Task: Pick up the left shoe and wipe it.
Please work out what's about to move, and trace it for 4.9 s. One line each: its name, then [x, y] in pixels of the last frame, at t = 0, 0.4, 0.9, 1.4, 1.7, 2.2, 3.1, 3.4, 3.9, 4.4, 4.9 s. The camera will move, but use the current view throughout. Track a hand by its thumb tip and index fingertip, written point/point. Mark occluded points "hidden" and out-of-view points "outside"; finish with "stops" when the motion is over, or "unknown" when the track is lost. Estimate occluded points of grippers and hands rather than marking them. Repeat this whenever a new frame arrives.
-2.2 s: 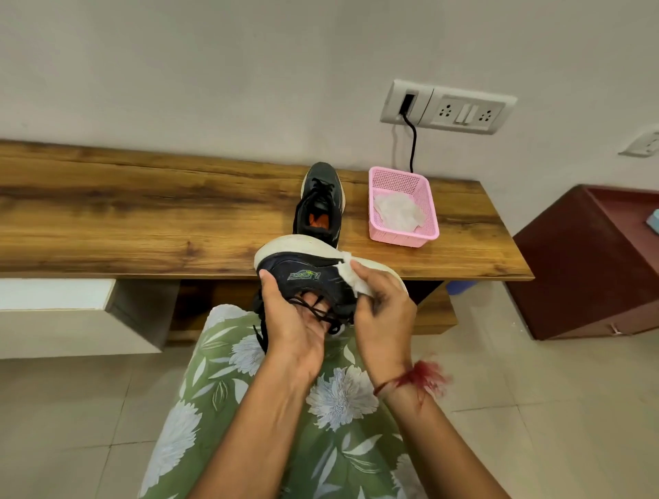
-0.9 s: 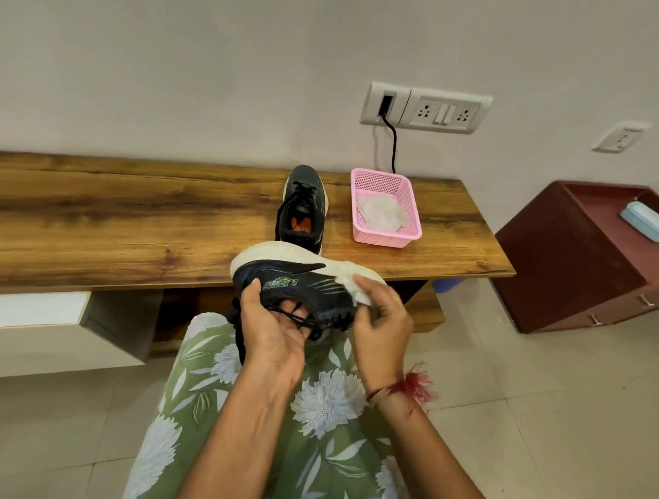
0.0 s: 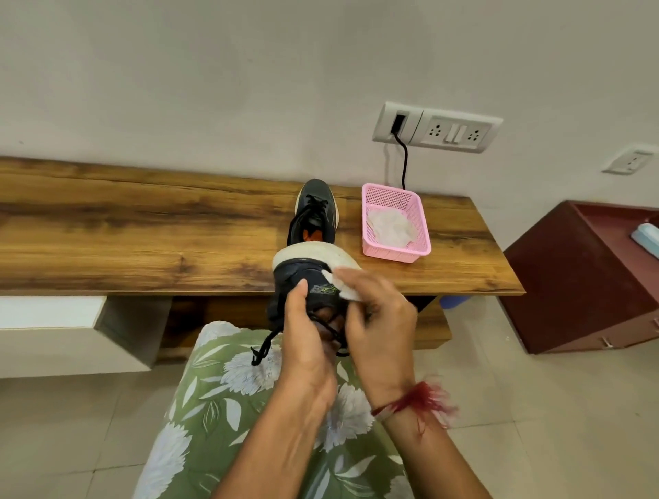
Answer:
black sneaker with white sole: [314, 286] [308, 296] [302, 307] [307, 301] [314, 307] [312, 306] [311, 303] [309, 306] [310, 308] [309, 307] [320, 305]
white wet wipe: [342, 284] [337, 262] [277, 255] [332, 279] [331, 261] [349, 288] [399, 313] [357, 278] [396, 310] [399, 317] [348, 283]
left hand: [306, 279]/[337, 278] [309, 274]/[330, 278] [305, 286]/[315, 278] [299, 286]/[315, 284] [305, 288]/[318, 282] [303, 287]/[317, 285] [291, 283]/[300, 278] [289, 285]/[301, 280] [290, 288]/[301, 285] [291, 288]/[301, 282] [312, 287]/[322, 285]
right hand: [360, 302]/[341, 263] [369, 287]/[347, 248] [303, 280]/[285, 256] [357, 309]/[336, 288] [359, 283]/[333, 267] [371, 325]/[357, 294] [414, 357]/[402, 322] [378, 311]/[367, 276] [405, 353]/[398, 317] [404, 341]/[404, 312] [359, 306]/[346, 272]

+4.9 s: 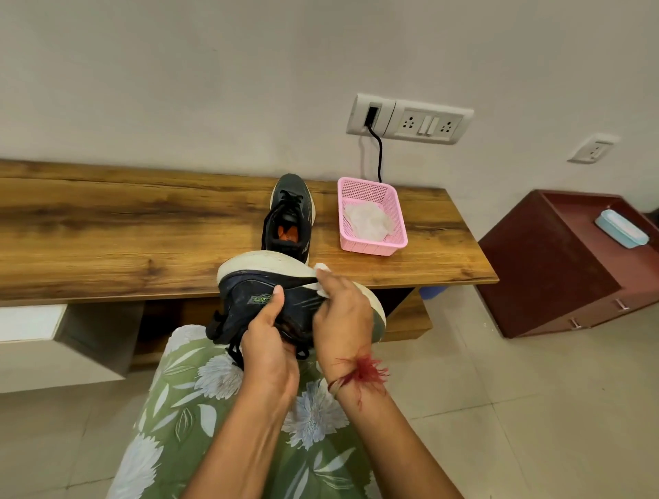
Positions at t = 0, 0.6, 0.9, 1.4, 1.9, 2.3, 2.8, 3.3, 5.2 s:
black sneaker with white sole: [293, 302] [296, 305] [297, 304] [294, 305] [299, 301] [286, 304] [288, 304] [283, 301] [301, 283]
white wet wipe: [321, 279] [380, 308] [346, 279] [396, 297] [380, 303] [309, 279] [381, 304] [314, 276] [333, 263]
left hand: [284, 285]/[295, 282] [252, 276]/[273, 276] [259, 279]/[281, 280] [253, 278]/[275, 279] [278, 276]/[291, 282] [255, 276]/[283, 280] [242, 281]/[267, 282] [259, 280]/[283, 284] [218, 273]/[282, 267]
right hand: [334, 302]/[319, 267] [385, 332]/[385, 301] [347, 316]/[339, 279] [407, 306]/[406, 278] [383, 309]/[381, 290] [311, 280]/[293, 273] [387, 304]/[382, 293] [321, 286]/[305, 262] [342, 289]/[344, 243]

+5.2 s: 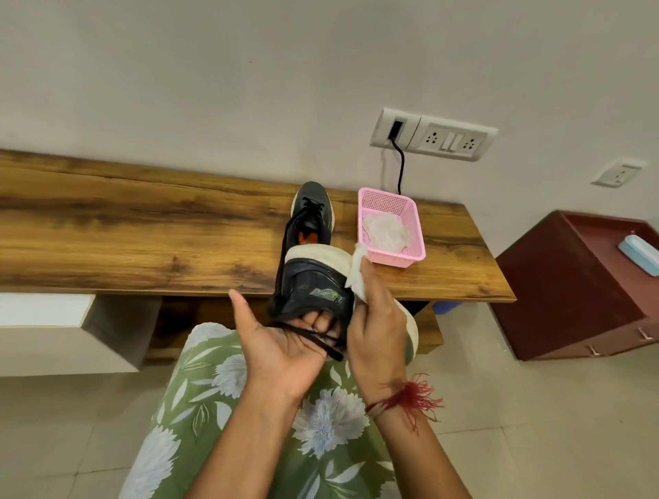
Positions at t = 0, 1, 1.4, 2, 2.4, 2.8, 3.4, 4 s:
black sneaker with white sole: [324, 290] [308, 290] [310, 289] [318, 295] [318, 287] [307, 281] [315, 300] [280, 293]
white wet wipe: [357, 273] [324, 268] [352, 287] [360, 279] [307, 300] [410, 282] [376, 298] [356, 284]
left hand: [247, 275]/[306, 273] [315, 291]/[328, 288] [304, 281]/[315, 275] [310, 286]/[324, 280] [298, 291]/[323, 283] [279, 269]/[304, 268] [319, 279]/[337, 283] [322, 280]/[321, 280]
right hand: [365, 299]/[369, 254] [340, 291]/[334, 244] [361, 307]/[353, 268] [369, 305]/[367, 260] [331, 325]/[316, 276] [418, 284]/[424, 266] [367, 293]/[374, 274] [354, 306]/[354, 262]

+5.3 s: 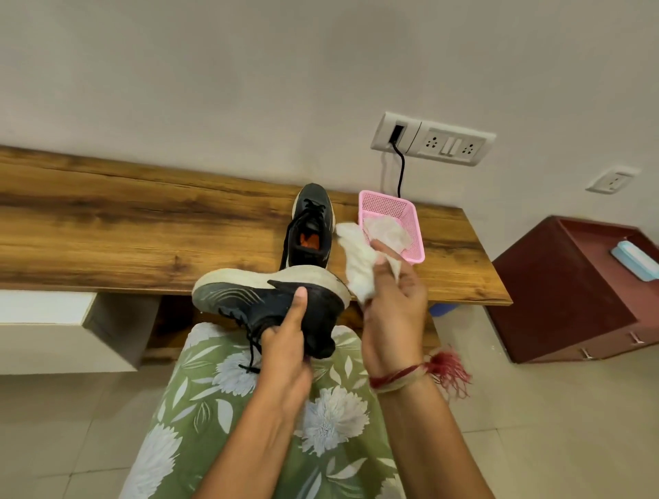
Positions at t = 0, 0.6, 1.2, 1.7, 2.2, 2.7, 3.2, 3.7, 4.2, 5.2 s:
black sneaker with white sole: [276, 301] [280, 302] [269, 296] [265, 294] [248, 269] [241, 256] [246, 280] [251, 277] [280, 294] [273, 291]
white wet wipe: [361, 261] [354, 317] [355, 296] [347, 327] [328, 340] [323, 311] [338, 318] [321, 307] [370, 300] [337, 319]
left hand: [304, 291]/[304, 297] [309, 287]/[303, 298] [299, 289]/[297, 286] [241, 274]/[274, 281] [287, 286]/[283, 276] [288, 294]/[275, 279] [231, 271]/[259, 261] [270, 282]/[298, 279] [270, 280]/[296, 277] [247, 275]/[273, 274]
right hand: [375, 258]/[368, 241] [359, 302]/[344, 297] [366, 292]/[360, 275] [353, 322]/[342, 313] [318, 323]/[311, 315] [322, 311]/[313, 290] [336, 321]/[341, 294] [326, 329]/[330, 284] [373, 310]/[369, 275] [369, 367]/[339, 314]

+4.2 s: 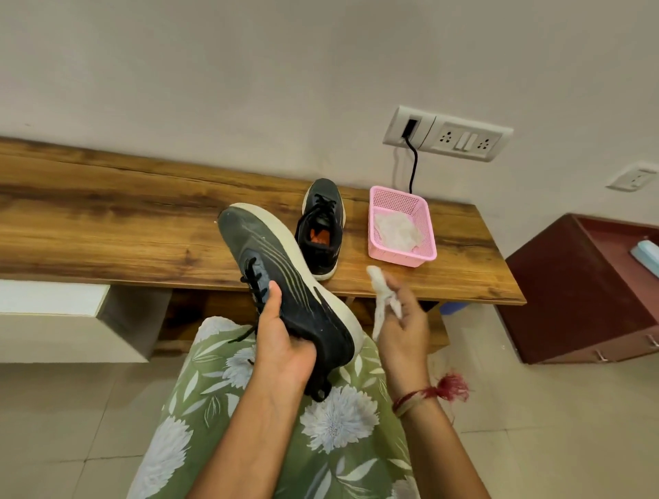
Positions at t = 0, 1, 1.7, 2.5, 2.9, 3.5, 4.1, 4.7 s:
black sneaker with white sole: [291, 290] [285, 286] [282, 284] [297, 285] [280, 292] [295, 296] [312, 304] [281, 290]
white wet wipe: [383, 297] [350, 316] [360, 353] [292, 191] [297, 271] [343, 268] [324, 253] [346, 350]
left hand: [282, 276]/[308, 273] [259, 270]/[285, 270] [268, 266]/[291, 271] [287, 261]/[310, 269] [258, 268]/[288, 262] [278, 274]/[303, 275] [299, 286]/[318, 282] [256, 275]/[278, 269]
right hand: [386, 308]/[382, 272] [382, 365]/[351, 311] [370, 375]/[355, 310] [310, 203]/[284, 180] [302, 287]/[279, 246] [356, 270]/[319, 248] [335, 257]/[307, 224] [373, 347]/[313, 329]

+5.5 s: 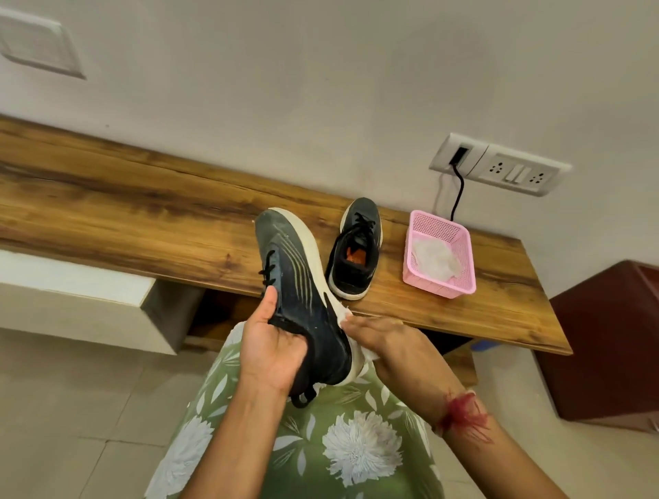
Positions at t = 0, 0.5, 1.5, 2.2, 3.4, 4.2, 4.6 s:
black sneaker with white sole: [307, 300] [317, 296] [303, 291] [326, 305] [340, 306] [326, 303] [310, 302]
white wet wipe: [355, 331] [342, 286] [370, 371] [359, 305] [391, 291] [397, 292] [344, 311]
left hand: [278, 283]/[305, 273] [289, 281]/[318, 276] [280, 279]/[307, 273] [305, 287]/[339, 279] [316, 291]/[344, 279] [303, 287]/[330, 276] [289, 289]/[320, 277]
right hand: [380, 356]/[337, 324] [355, 293]/[325, 269] [392, 424]/[353, 356] [371, 316]/[340, 284] [411, 317]/[378, 276] [413, 313]/[384, 268] [365, 327]/[329, 292]

